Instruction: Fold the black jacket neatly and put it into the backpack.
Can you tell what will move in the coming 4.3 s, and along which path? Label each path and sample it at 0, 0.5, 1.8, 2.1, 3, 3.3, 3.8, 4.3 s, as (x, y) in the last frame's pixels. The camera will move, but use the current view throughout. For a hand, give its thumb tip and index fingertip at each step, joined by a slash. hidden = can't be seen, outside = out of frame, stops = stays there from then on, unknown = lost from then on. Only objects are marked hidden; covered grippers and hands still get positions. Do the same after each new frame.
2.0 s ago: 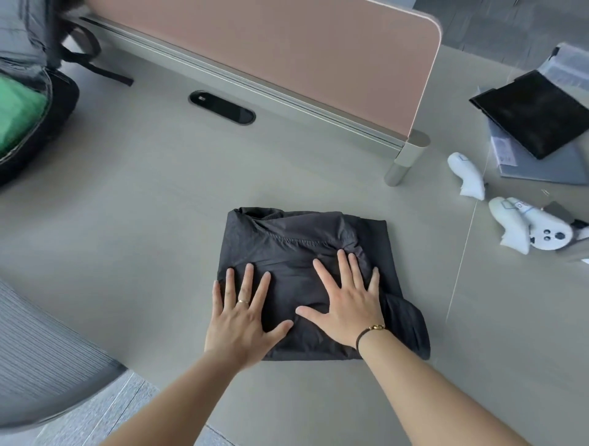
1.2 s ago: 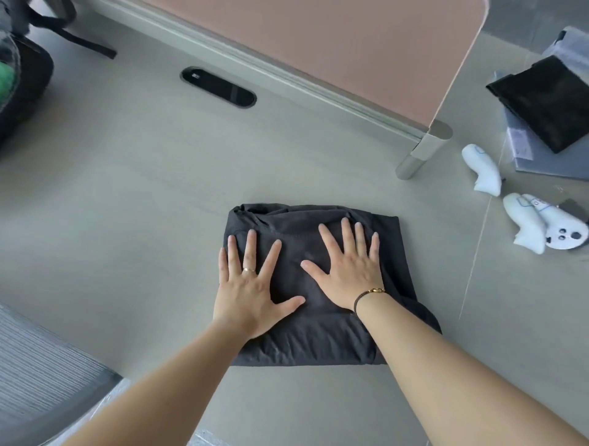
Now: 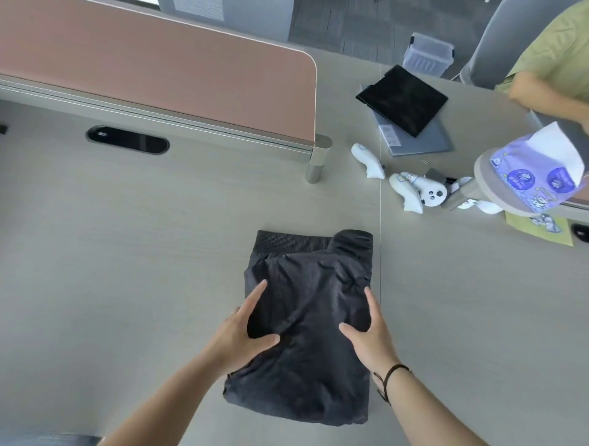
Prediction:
black jacket: (306, 326) (312, 341) outside hidden hidden hidden hidden outside
left hand: (276, 338)/(267, 281) (277, 350)/(286, 320) unknown
right hand: (341, 326)/(363, 288) (343, 338)/(344, 303) outside unknown

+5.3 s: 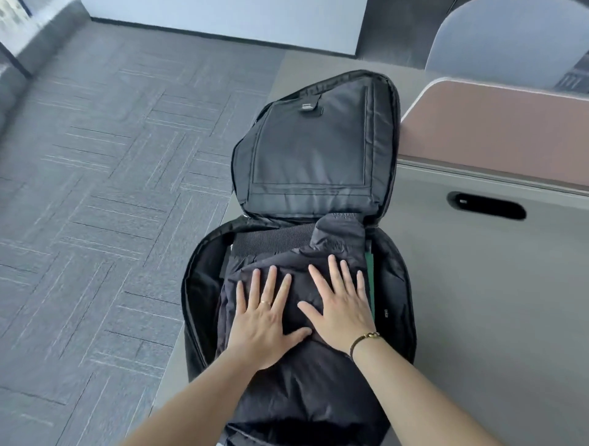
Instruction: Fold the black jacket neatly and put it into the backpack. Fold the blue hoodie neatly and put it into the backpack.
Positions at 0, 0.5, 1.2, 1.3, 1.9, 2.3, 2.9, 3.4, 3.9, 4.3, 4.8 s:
left hand: (310, 326)/(286, 274) (308, 322)/(279, 271) (281, 330)/(293, 293) (300, 346)/(313, 307) outside unknown
right hand: (302, 301)/(312, 263) (302, 297)/(317, 265) (318, 359)/(340, 333) (330, 380)/(357, 352) unknown

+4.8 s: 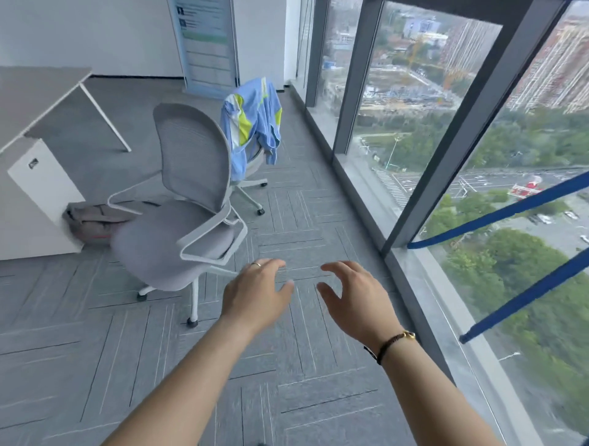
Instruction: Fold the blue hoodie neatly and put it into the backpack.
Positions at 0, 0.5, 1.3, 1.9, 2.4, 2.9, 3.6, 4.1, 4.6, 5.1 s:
gray office chair: (184, 216) (184, 216) (184, 203) (183, 208) (191, 201) (199, 194) (162, 190) (124, 187) (73, 187) (21, 187)
left hand: (291, 278)/(284, 259) (257, 190)/(252, 182) (230, 116)/(218, 111) (204, 114)/(200, 117) (217, 127)/(217, 129) (220, 118)/(217, 140) (171, 128)/(166, 146) (122, 133)/(117, 151) (67, 132)/(60, 155) (0, 146)/outside
right hand: (320, 281)/(321, 267) (278, 190)/(276, 183) (250, 117)/(245, 114) (210, 105)/(202, 103) (212, 112)/(203, 115) (216, 114)/(208, 123) (169, 116)/(166, 126) (122, 118)/(122, 127) (69, 128)/(71, 136) (11, 137)/(20, 140)

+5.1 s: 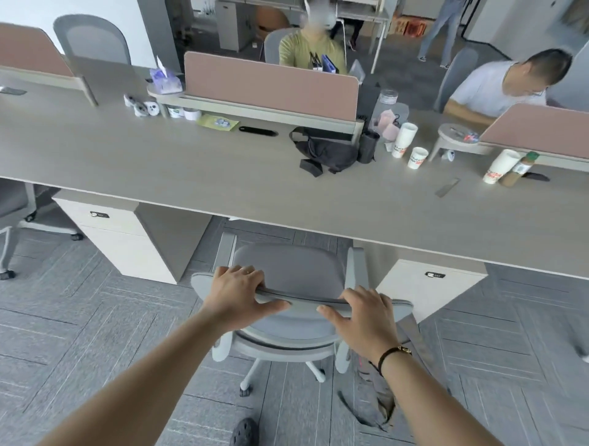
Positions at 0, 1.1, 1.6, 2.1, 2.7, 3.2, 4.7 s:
gray office chair: (294, 308) (336, 214) (330, 211) (307, 215) (307, 215) (307, 215) hidden
left hand: (287, 302)/(258, 293) (328, 199)/(307, 199) (324, 195)/(304, 196) (307, 210)/(304, 183) (376, 302)/(385, 291) outside unknown
right hand: (321, 307)/(343, 309) (354, 202)/(365, 210) (349, 200)/(359, 207) (338, 219)/(352, 196) (394, 321)/(404, 315) outside unknown

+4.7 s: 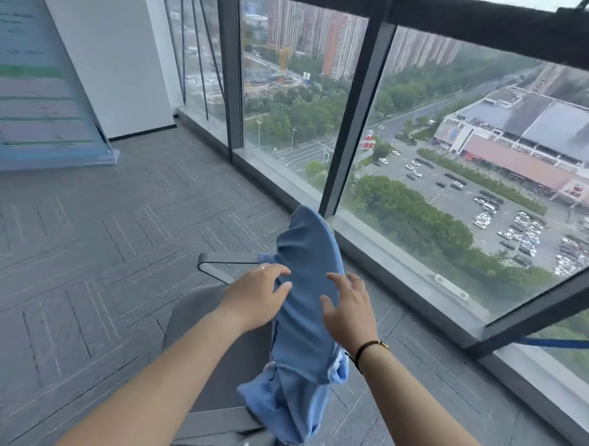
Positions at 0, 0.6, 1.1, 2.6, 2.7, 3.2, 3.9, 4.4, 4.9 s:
blue hoodie: (304, 317) (304, 317) (279, 276) (278, 240) (277, 236) (283, 245) (277, 222) (291, 194) (355, 265)
gray office chair: (235, 359) (235, 359) (234, 324) (240, 289) (245, 285) stops
left hand: (288, 281)/(289, 270) (319, 217)/(326, 203) (299, 207)/(301, 206) (275, 234)/(296, 213) (290, 215)/(299, 206) (287, 204)/(292, 202) (267, 202)/(267, 195) (312, 164)/(334, 157) (430, 223)/(458, 227)
right hand: (323, 298)/(328, 275) (336, 250)/(341, 223) (310, 215)/(313, 199) (292, 224)/(302, 229) (301, 222)/(314, 216) (306, 215)/(322, 195) (288, 214)/(292, 202) (361, 198)/(358, 192) (490, 326)/(489, 306)

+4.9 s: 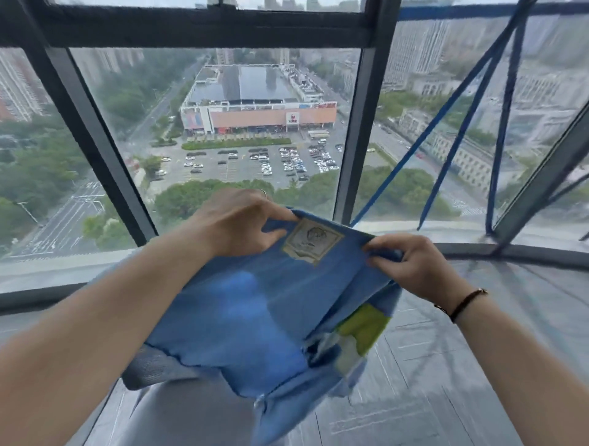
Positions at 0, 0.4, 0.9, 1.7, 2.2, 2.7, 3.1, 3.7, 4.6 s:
blue hoodie: (267, 313) (498, 297) outside outside outside outside hidden hidden hidden
left hand: (289, 230)/(307, 217) (553, 206)/(577, 193) outside outside outside unknown
right hand: (371, 261)/(365, 253) outside outside outside outside unknown

